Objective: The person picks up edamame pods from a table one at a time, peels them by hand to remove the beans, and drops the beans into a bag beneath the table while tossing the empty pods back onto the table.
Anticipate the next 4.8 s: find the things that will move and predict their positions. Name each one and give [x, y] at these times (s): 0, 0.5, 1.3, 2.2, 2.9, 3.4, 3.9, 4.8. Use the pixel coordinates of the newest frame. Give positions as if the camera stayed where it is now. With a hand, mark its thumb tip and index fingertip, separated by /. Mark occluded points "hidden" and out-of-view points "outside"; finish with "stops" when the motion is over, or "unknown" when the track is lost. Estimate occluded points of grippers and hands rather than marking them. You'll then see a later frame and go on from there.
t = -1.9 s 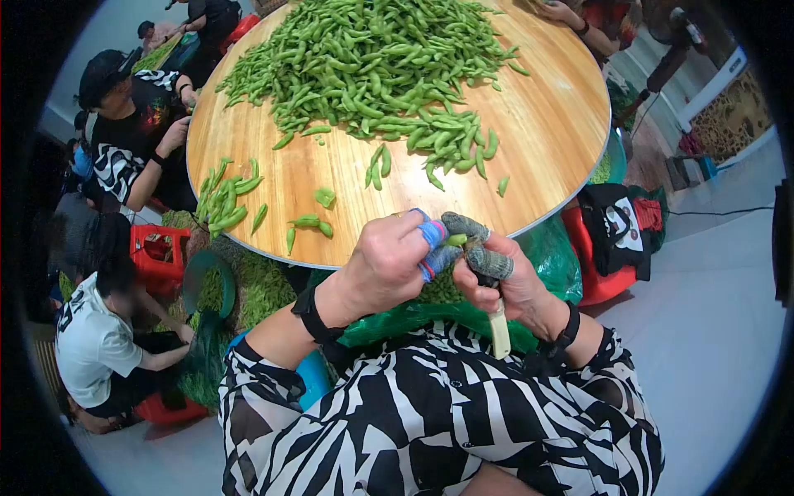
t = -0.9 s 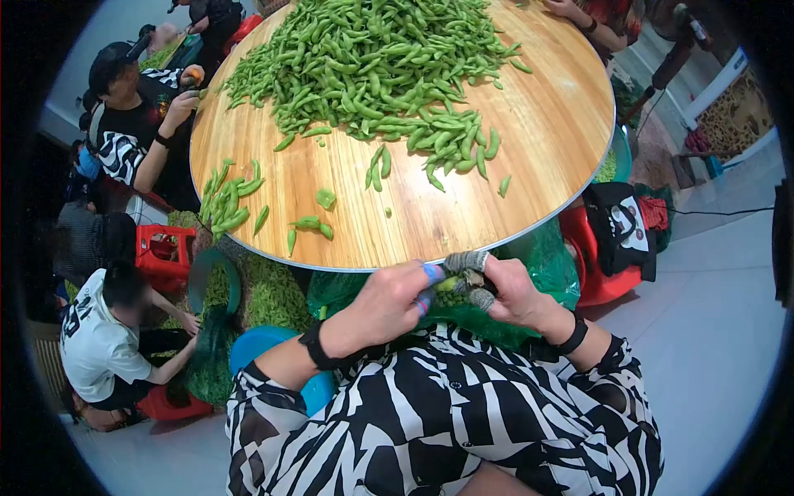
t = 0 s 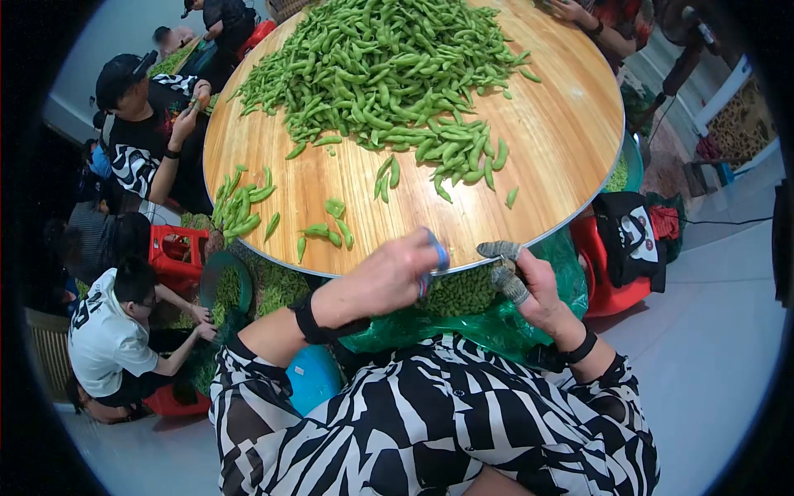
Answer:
small knife with a cream handle: hidden [503, 304] [480, 312] [493, 323] [489, 319] hidden hidden hidden
green edamame pod: [385, 187] [407, 203] [452, 234] [452, 254] [456, 257] [466, 268] [379, 210] hidden
left hand: [420, 270]/[434, 259] [400, 176]/[392, 171] [439, 245]/[439, 236] [443, 267]/[439, 251] [446, 264]/[450, 255] [445, 265]/[463, 243] [364, 218]/[385, 203] [322, 214]/[337, 194]
right hand: [497, 276]/[488, 251] [486, 255]/[467, 229] [469, 254]/[446, 235] [473, 256]/[450, 251] [468, 273]/[446, 246] [479, 280]/[462, 253] [490, 268]/[476, 238] [486, 263]/[475, 240]

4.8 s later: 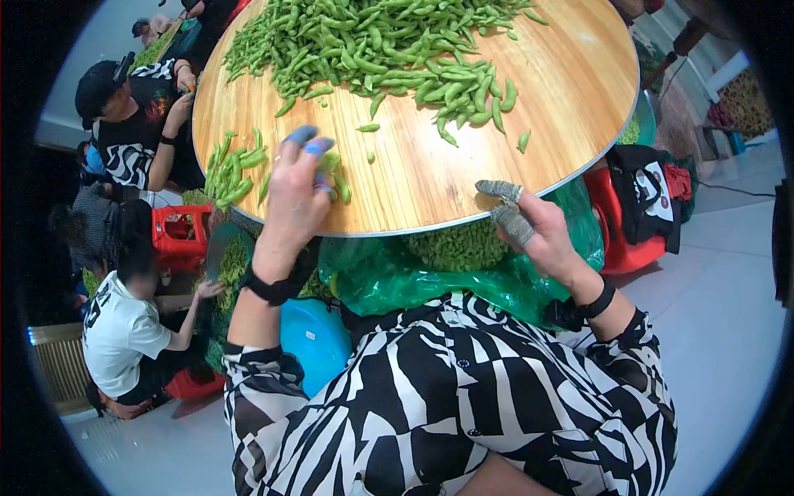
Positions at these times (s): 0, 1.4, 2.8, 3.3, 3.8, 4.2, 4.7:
small knife with a cream handle: hidden [538, 257] [482, 262] [482, 272] hidden hidden hidden
green edamame pod: hidden hidden [441, 182] [436, 183] [447, 193] [465, 237] hidden
left hand: [313, 169]/[328, 146] [448, 283]/[459, 273] [418, 190]/[406, 176] [418, 197]/[415, 185] [428, 212]/[440, 199] [443, 252]/[448, 241] [261, 196]/[264, 182]
right hand: [499, 214]/[486, 188] [525, 196]/[497, 189] [461, 186]/[440, 203] [455, 194]/[429, 178] [442, 211]/[440, 173] [475, 211]/[463, 186] [476, 267]/[470, 247]

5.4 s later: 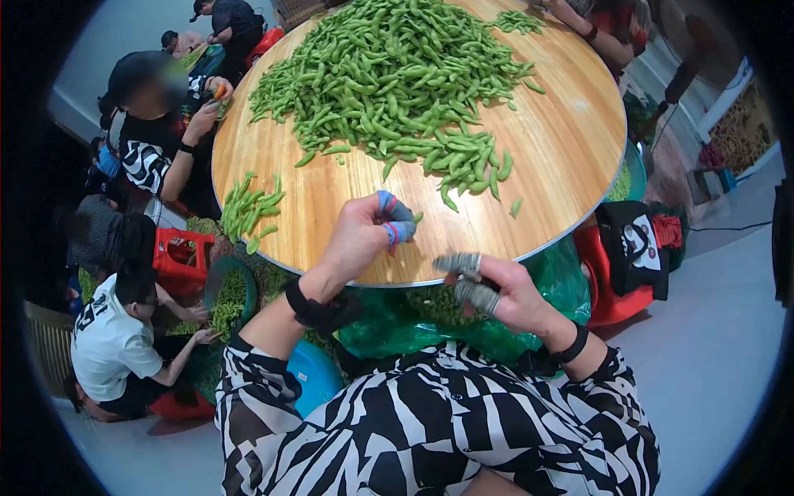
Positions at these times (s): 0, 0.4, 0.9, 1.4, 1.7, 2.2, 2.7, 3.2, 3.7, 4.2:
short green edamame pod: [416, 218] [450, 253] [449, 255] [448, 262] hidden hidden hidden [354, 245] stops
short green edamame pod: [515, 207] [515, 207] [515, 207] [515, 207] [515, 207] [515, 207] [495, 222] [472, 239] [449, 247] [460, 258]
left hand: [412, 227]/[409, 221] [439, 258]/[429, 244] [436, 257]/[426, 247] [433, 253]/[423, 244] [440, 250]/[436, 236] [430, 237]/[438, 226] [501, 214]/[510, 208] [459, 247]/[464, 229] [437, 255]/[425, 234] [439, 257]/[430, 233]
right hand: [465, 288]/[445, 254] [464, 269]/[445, 233] [458, 272]/[441, 237] [456, 274]/[436, 240] [454, 275]/[438, 243] [482, 309]/[480, 293] [487, 305]/[478, 278] [487, 257]/[468, 240] [465, 264]/[441, 246] [471, 270]/[449, 261]

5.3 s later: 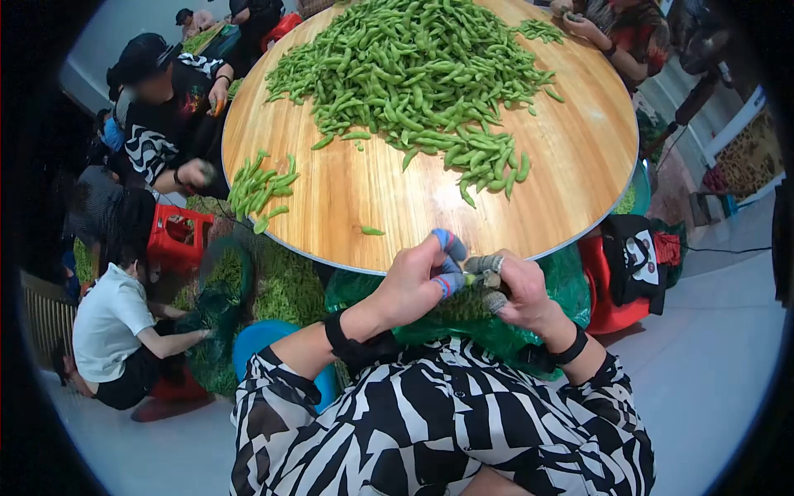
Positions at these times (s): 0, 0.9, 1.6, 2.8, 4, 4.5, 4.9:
small knife with a cream handle: hidden hidden hidden [499, 309] [489, 322] [484, 312] hidden
green edamame pod: hidden hidden hidden [475, 225] [461, 241] [464, 235] [480, 255]
bunch of whole edamame pods: [486, 162] [494, 159] [436, 180] stops
left hand: [458, 279]/[460, 255] [421, 212]/[419, 177] [409, 207]/[418, 184] [459, 240]/[454, 223] [436, 262]/[442, 247] [447, 234]/[451, 237] [458, 269]/[468, 258]
right hand: [486, 286]/[480, 265] [539, 166]/[542, 144] [494, 165]/[491, 166] [491, 246]/[465, 233] [483, 241]/[471, 264] [478, 248]/[460, 248] [478, 269]/[479, 238]

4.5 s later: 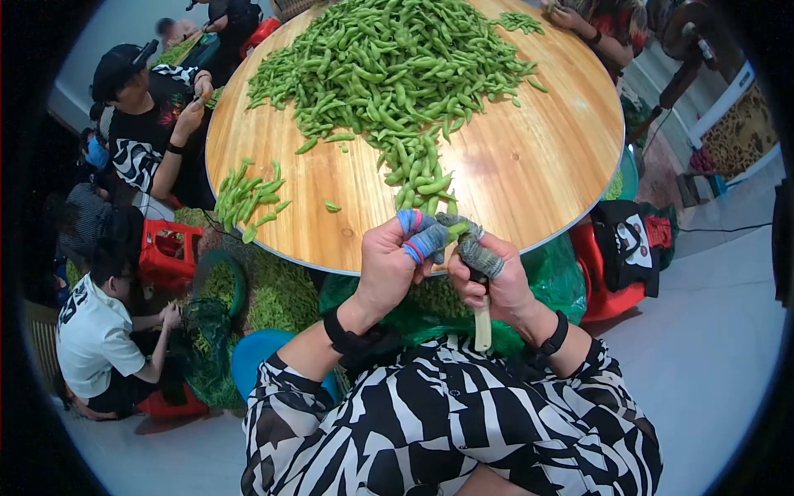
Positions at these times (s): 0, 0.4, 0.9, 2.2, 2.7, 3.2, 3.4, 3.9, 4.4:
small knife with a cream handle: [481, 308] hidden hidden [508, 310] [493, 313] [491, 317] [488, 318] hidden hidden
green edamame pod: [457, 231] [470, 251] hidden [348, 223] stops
curved green edamame pod: hidden hidden hidden [421, 231] [457, 239] [460, 250] [455, 245] [464, 253] [462, 262]
left hand: [439, 230]/[442, 233] [451, 265]/[461, 253] [450, 269]/[440, 257] [415, 218]/[412, 212] [443, 250]/[448, 239] [442, 254]/[449, 246] [439, 257]/[439, 240] [448, 271]/[453, 255] [460, 282]/[464, 259]
right hand: [471, 243]/[452, 244] [471, 265]/[470, 233] [474, 282]/[476, 263] [481, 258]/[461, 242] [479, 250]/[456, 248] [479, 243]/[462, 265] [480, 237]/[461, 263] [464, 266]/[462, 236] [474, 271]/[469, 256]

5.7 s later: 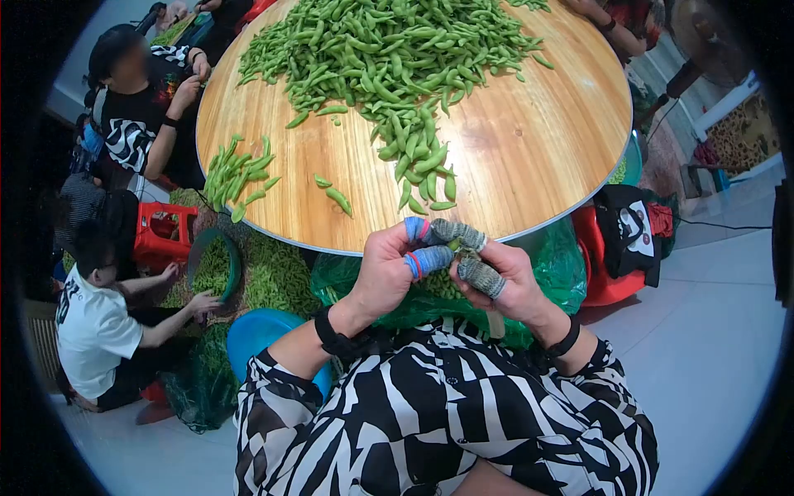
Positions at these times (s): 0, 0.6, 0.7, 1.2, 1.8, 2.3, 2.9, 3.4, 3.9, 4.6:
small knife with a cream handle: [493, 314] hidden hidden hidden hidden [482, 299] [491, 300] [493, 308] [484, 311] hidden
curved green edamame pod: [455, 247] hidden hidden hidden [318, 225] stops
green edamame pod: [404, 193] [404, 193] [404, 193] [404, 193] [424, 207] [443, 220] [449, 229] [453, 235] [453, 239] [454, 261]
left hand: [445, 249]/[449, 235] [443, 251]/[452, 240] [444, 248]/[454, 242] [412, 253]/[414, 244] [401, 193]/[394, 185] [431, 229]/[433, 221] [436, 236]/[440, 220] [436, 248]/[440, 224] [432, 243]/[438, 241] [449, 269]/[451, 269]
right hand: [465, 270]/[445, 237] [458, 276]/[446, 242] [459, 277]/[450, 242] [478, 277]/[467, 258] [467, 260]/[450, 226] [460, 242]/[440, 204] [463, 249]/[441, 215] [473, 244]/[444, 228] [463, 248]/[438, 225] [468, 276]/[468, 251]

